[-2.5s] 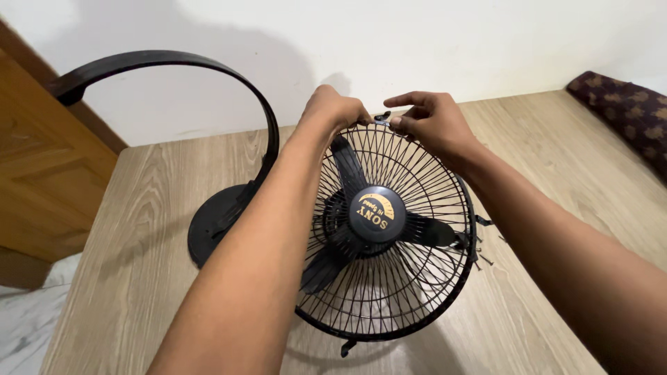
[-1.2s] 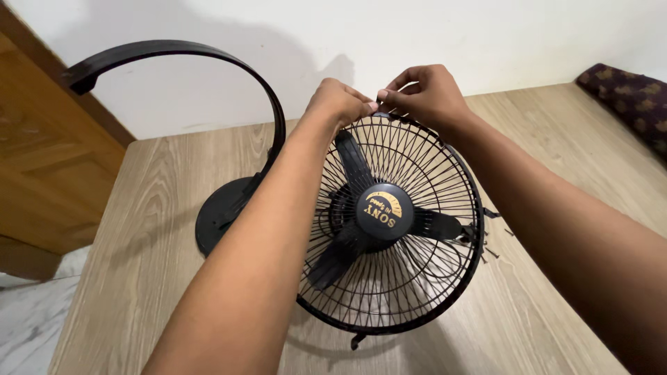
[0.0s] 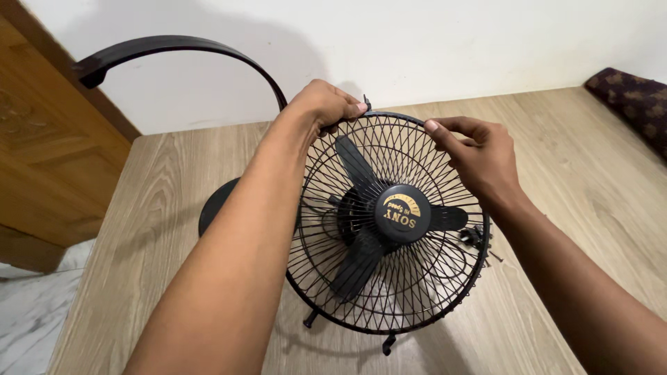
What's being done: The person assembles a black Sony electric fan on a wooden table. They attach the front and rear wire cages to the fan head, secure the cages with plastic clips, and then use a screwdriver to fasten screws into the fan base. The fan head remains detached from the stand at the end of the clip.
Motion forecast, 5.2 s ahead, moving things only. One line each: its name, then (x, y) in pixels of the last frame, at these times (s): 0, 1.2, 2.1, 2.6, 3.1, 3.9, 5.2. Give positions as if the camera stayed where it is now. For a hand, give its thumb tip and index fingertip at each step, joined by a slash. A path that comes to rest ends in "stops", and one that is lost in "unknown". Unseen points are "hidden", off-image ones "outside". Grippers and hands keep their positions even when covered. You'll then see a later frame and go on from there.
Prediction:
black Sony fan head with wire cage: (388, 219) (391, 222) (383, 225) (381, 230) (383, 232) (385, 224) (383, 225)
left hand: (365, 107)/(363, 110) (368, 114)/(363, 113) (349, 105)/(355, 110) (353, 104)/(359, 115) (355, 109)/(358, 120) (351, 118)/(352, 116) (341, 124)/(357, 110)
right hand: (428, 126)/(433, 127) (422, 126)/(417, 124) (407, 129)/(402, 125) (399, 135)/(393, 127) (394, 136)/(390, 127) (394, 126)/(390, 122) (390, 120)/(385, 120)

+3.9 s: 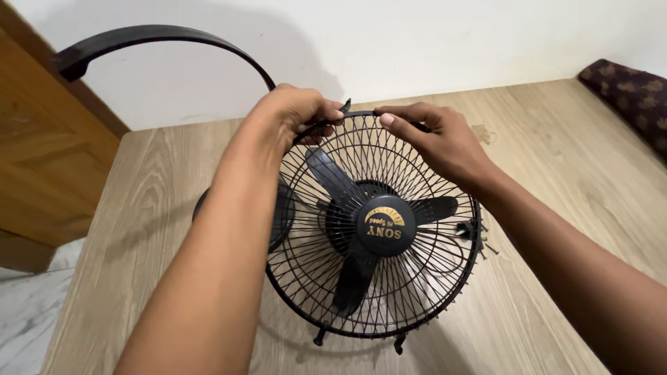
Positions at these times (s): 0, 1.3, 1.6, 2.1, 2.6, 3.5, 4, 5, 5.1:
left hand: (339, 112)/(341, 111) (330, 119)/(346, 104) (333, 113)/(353, 102) (339, 110)/(356, 101) (343, 107)/(353, 100) (341, 110)/(342, 124) (339, 110)/(345, 117) (343, 113)/(352, 119) (343, 112)/(351, 120)
right hand: (384, 121)/(380, 116) (379, 115)/(375, 115) (384, 114)/(381, 115) (388, 111)/(382, 91) (372, 122)/(371, 97) (368, 111)/(367, 97) (412, 83)/(397, 98) (442, 99)/(446, 80) (452, 97)/(450, 89)

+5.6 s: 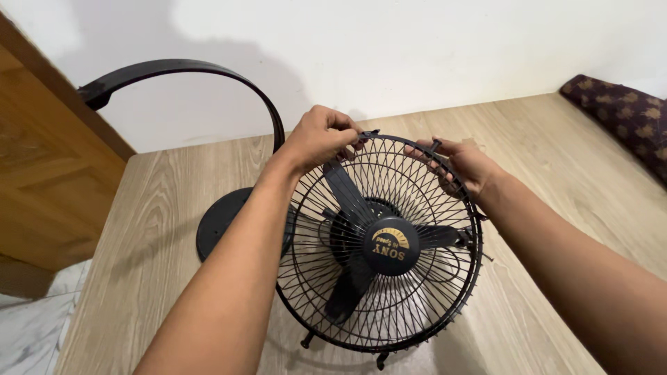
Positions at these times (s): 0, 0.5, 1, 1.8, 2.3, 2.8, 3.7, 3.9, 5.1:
black Sony fan head with wire cage: (382, 244) (379, 236) (372, 217) (400, 224) (414, 245) (404, 226) (406, 230) (406, 232) (404, 238)
left hand: (352, 134)/(359, 139) (337, 133)/(347, 137) (309, 131)/(316, 140) (323, 167)/(324, 190) (364, 167)/(298, 144) (412, 169)/(357, 150) (388, 131)/(379, 138) (390, 127)/(391, 150) (391, 147)/(386, 148)
right hand: (438, 139)/(418, 144) (459, 153)/(443, 163) (474, 160)/(444, 184) (441, 139)/(439, 150) (433, 150)/(432, 145) (425, 154)/(430, 128) (447, 134)/(447, 147) (445, 138)/(454, 147) (441, 143)/(442, 153)

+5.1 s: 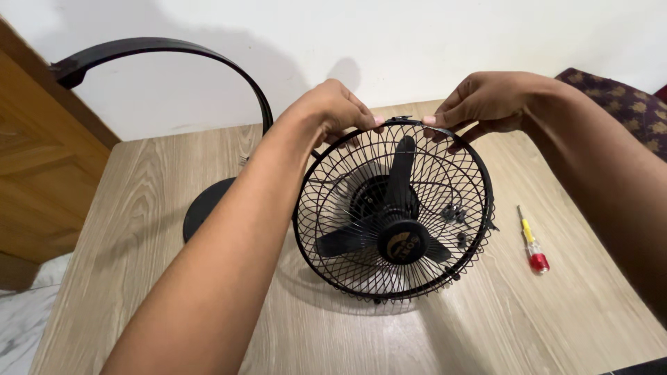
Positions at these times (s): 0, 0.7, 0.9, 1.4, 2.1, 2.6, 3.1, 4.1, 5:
left hand: (381, 125)/(376, 127) (412, 103)/(402, 111) (393, 87)/(396, 106) (391, 126)/(386, 126) (382, 126)/(396, 110) (387, 121)/(403, 113) (387, 125)/(392, 123) (421, 145)/(394, 133) (430, 162)/(387, 150)
right hand: (429, 120)/(430, 132) (430, 120)/(430, 128) (431, 121)/(431, 130) (429, 127)/(437, 131) (427, 128)/(440, 132) (428, 127)/(419, 111) (428, 123)/(417, 123) (461, 103)/(450, 75) (477, 249)/(456, 231)

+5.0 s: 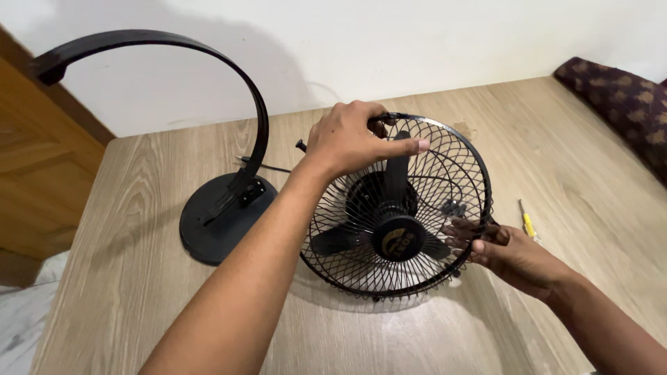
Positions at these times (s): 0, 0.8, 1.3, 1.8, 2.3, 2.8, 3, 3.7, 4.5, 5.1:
black Sony fan head with wire cage: (395, 213) (390, 186) (388, 191) (385, 196) (385, 194) (387, 194) (387, 192) (384, 193) stops
left hand: (425, 154)/(382, 143) (320, 158)/(315, 164) (309, 155)/(295, 156) (381, 103)/(376, 106) (380, 100)/(378, 105) (379, 101)/(381, 100) (380, 100)/(383, 99) (379, 99)/(383, 100) (373, 99)/(371, 101) (372, 97)/(371, 100)
right hand: (474, 243)/(453, 225) (443, 140)/(449, 121) (424, 143)/(426, 112) (412, 103)/(406, 106) (409, 103)/(413, 101) (406, 99)/(393, 82) (409, 99)/(397, 84) (413, 94)/(404, 95) (363, 143)/(400, 103) (363, 133)/(400, 99)

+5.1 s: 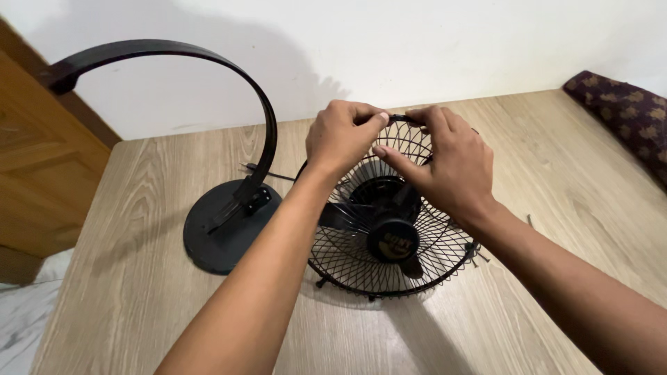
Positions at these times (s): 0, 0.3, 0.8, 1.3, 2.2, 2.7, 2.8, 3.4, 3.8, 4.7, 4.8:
black Sony fan head with wire cage: (391, 214) (389, 215) (391, 212) (391, 209) (407, 197) (458, 131) (462, 126) (431, 128) (440, 131) (437, 91) (436, 94)
left hand: (385, 116)/(384, 118) (390, 105)/(383, 115) (372, 136)/(344, 133) (292, 166)/(316, 183) (286, 180)/(322, 192) (299, 143)/(336, 143) (344, 182)/(365, 183) (397, 186)/(422, 198) (405, 180)/(427, 185) (355, 153)/(370, 151) (334, 146)/(369, 147)
right hand: (375, 153)/(413, 119) (399, 139)/(429, 97) (510, 181)/(463, 196) (501, 200)/(434, 210) (529, 175)/(452, 192) (607, 136)/(500, 139) (613, 130)/(502, 132) (613, 99)/(500, 107) (603, 95)/(497, 118) (553, 82)/(474, 108) (546, 89)/(472, 113)

